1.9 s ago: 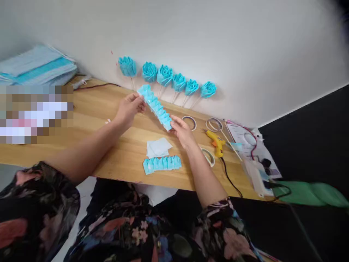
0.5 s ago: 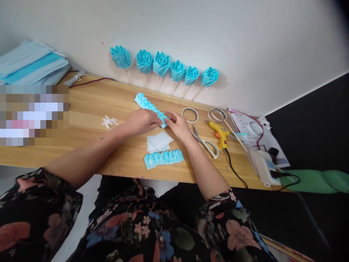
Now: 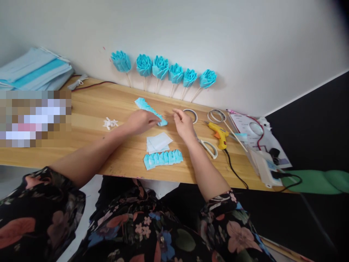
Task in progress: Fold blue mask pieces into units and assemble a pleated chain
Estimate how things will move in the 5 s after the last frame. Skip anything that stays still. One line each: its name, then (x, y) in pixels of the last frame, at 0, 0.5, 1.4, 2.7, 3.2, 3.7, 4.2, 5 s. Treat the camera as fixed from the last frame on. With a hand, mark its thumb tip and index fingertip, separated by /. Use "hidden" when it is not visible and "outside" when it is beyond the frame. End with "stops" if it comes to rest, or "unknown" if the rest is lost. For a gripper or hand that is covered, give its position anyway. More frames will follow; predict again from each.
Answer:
blue pleated chain: (151, 111) (144, 114) (138, 107) stops
white and blue mask piece: (161, 140) (161, 140) (161, 140) (158, 140) (165, 125) (158, 118) (156, 119) (156, 124)
left hand: (156, 121)/(158, 121) (145, 98)/(143, 100) (137, 93)/(135, 92) (155, 165)/(155, 166) (162, 134)/(175, 143) (161, 119)/(165, 114) (161, 118)/(164, 116) (161, 127)/(164, 122)
right hand: (175, 114)/(171, 109) (173, 116)/(169, 110) (170, 118)/(166, 115) (172, 141)/(166, 140) (174, 121)/(170, 120) (181, 124)/(175, 114) (167, 123)/(165, 123) (164, 129)/(165, 129)

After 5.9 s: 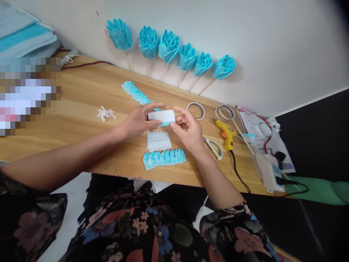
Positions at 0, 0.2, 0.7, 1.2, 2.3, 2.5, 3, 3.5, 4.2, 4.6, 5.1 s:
white and blue mask piece: (161, 117) (162, 117) (166, 117) (168, 114) (164, 128) stops
thin white tape roll: (195, 111) (195, 111) (195, 111) (195, 111) (189, 107) (178, 113) (186, 102) (180, 100) (181, 102) (178, 104) (184, 116)
white-handled scissors: (209, 145) (209, 145) (209, 145) (209, 145) (209, 145) (209, 145) (205, 142) (203, 141) (225, 125) (200, 103) (201, 111)
left hand: (164, 123)/(166, 107) (163, 124)/(167, 108) (165, 119)/(167, 97) (166, 120)/(158, 129) (159, 110)/(166, 100) (172, 121)/(182, 111) (180, 105)/(176, 112) (171, 104)/(170, 112) (170, 105)/(161, 114) (167, 103)/(160, 116) (175, 115)/(176, 121)
right hand: (170, 123)/(172, 107) (168, 124)/(172, 104) (167, 128)/(166, 111) (167, 126)/(168, 109) (189, 114)/(186, 114) (182, 119)/(178, 121) (204, 143)/(202, 136) (202, 147)/(204, 138) (236, 121)/(207, 117) (193, 106)/(191, 95) (186, 112)/(192, 101)

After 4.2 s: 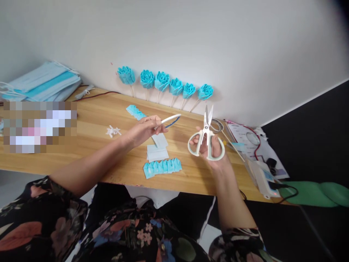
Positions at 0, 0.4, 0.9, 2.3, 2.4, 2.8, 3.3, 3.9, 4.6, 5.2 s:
thin white tape roll: (171, 121) (170, 122) (175, 130) (162, 115) (162, 115) (161, 114) (167, 117) (171, 120) (172, 120) (167, 116)
white-handled scissors: (207, 136) (186, 120) (188, 126) (182, 136) (181, 136) (180, 138) (177, 140) (178, 140) (178, 139) (182, 141)
left hand: (163, 123)/(157, 130) (161, 122)/(156, 131) (167, 130)/(169, 134) (159, 117)/(163, 120) (158, 116)/(162, 122) (157, 114)/(160, 122) (163, 122)/(163, 131) (168, 132)/(167, 138) (165, 127)/(157, 136) (162, 122)/(164, 127)
right hand: (214, 133)/(195, 131) (181, 123)/(180, 114) (177, 127)/(182, 119) (187, 134)/(174, 138) (186, 135)/(173, 139) (183, 138)/(169, 142) (182, 142)/(167, 144) (184, 140)/(167, 143) (185, 139)/(168, 142) (191, 146)/(170, 146)

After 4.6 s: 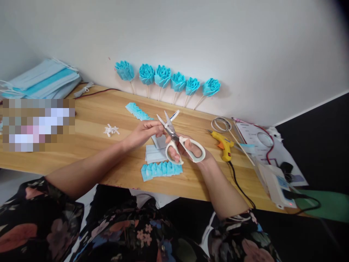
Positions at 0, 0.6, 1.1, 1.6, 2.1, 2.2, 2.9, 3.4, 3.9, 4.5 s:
thin white tape roll: (171, 119) (166, 115) (165, 114) (172, 120) (173, 117) (166, 114) (164, 113) (166, 114) (171, 117) (173, 117)
left hand: (164, 127)/(156, 137) (161, 121)/(164, 126) (160, 119)/(164, 127) (166, 131)/(159, 139) (166, 128)/(167, 132) (163, 124)/(165, 127) (158, 115)/(158, 126) (158, 116)/(162, 125) (163, 127)/(154, 138) (161, 124)/(162, 133)
right hand: (186, 140)/(167, 143) (192, 149)/(170, 148) (187, 145)/(168, 144) (186, 141)/(166, 144) (181, 144)/(167, 143) (179, 150)/(165, 146) (186, 145)/(170, 143) (185, 146)/(168, 144) (187, 150)/(169, 146) (187, 146)/(168, 143)

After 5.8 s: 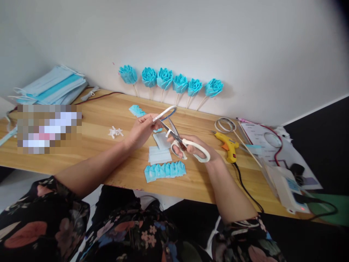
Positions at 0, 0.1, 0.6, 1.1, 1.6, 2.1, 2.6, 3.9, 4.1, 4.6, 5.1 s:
thin white tape roll: (165, 114) (165, 114) (171, 118) (174, 120) (174, 119) (172, 119) (164, 117) (171, 119) (171, 119) (175, 118) (168, 117)
white-handled scissors: (182, 143) (182, 143) (179, 141) (178, 141) (179, 140) (174, 146) (180, 142) (176, 139) stops
left hand: (157, 115)/(160, 125) (157, 115)/(159, 125) (163, 120)/(159, 133) (167, 124)/(162, 136) (165, 125)/(164, 134) (166, 124)/(166, 129) (156, 113)/(153, 124) (163, 120)/(160, 128) (162, 121)/(161, 125) (166, 123)/(168, 124) (160, 117)/(159, 123)
right hand: (188, 149)/(169, 143) (187, 148)/(169, 143) (185, 145)/(167, 141) (183, 145)/(166, 141) (183, 144)/(167, 140) (175, 157)/(162, 146) (185, 148)/(166, 141) (185, 136)/(163, 139) (185, 135)/(163, 140) (182, 138)/(165, 140) (178, 148)/(163, 141)

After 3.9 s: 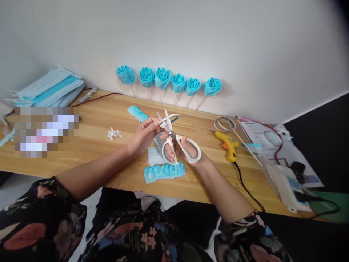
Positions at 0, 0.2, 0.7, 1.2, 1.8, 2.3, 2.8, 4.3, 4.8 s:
thin white tape roll: (169, 119) (169, 119) (173, 118) (166, 117) (163, 117) (164, 116) (166, 116) (162, 116) (166, 119)
left hand: (160, 121)/(158, 129) (159, 121)/(159, 126) (163, 123)/(166, 125) (158, 117)/(157, 124) (155, 113)/(151, 126) (159, 118)/(157, 123) (160, 120)/(159, 122) (155, 115)/(154, 125) (160, 119)/(159, 124)
right hand: (184, 136)/(161, 139) (184, 136)/(162, 140) (181, 139)/(163, 140) (176, 149)/(162, 141) (182, 142)/(163, 142) (181, 140)/(162, 142) (184, 136)/(163, 140) (181, 141)/(164, 144) (178, 138)/(162, 142)

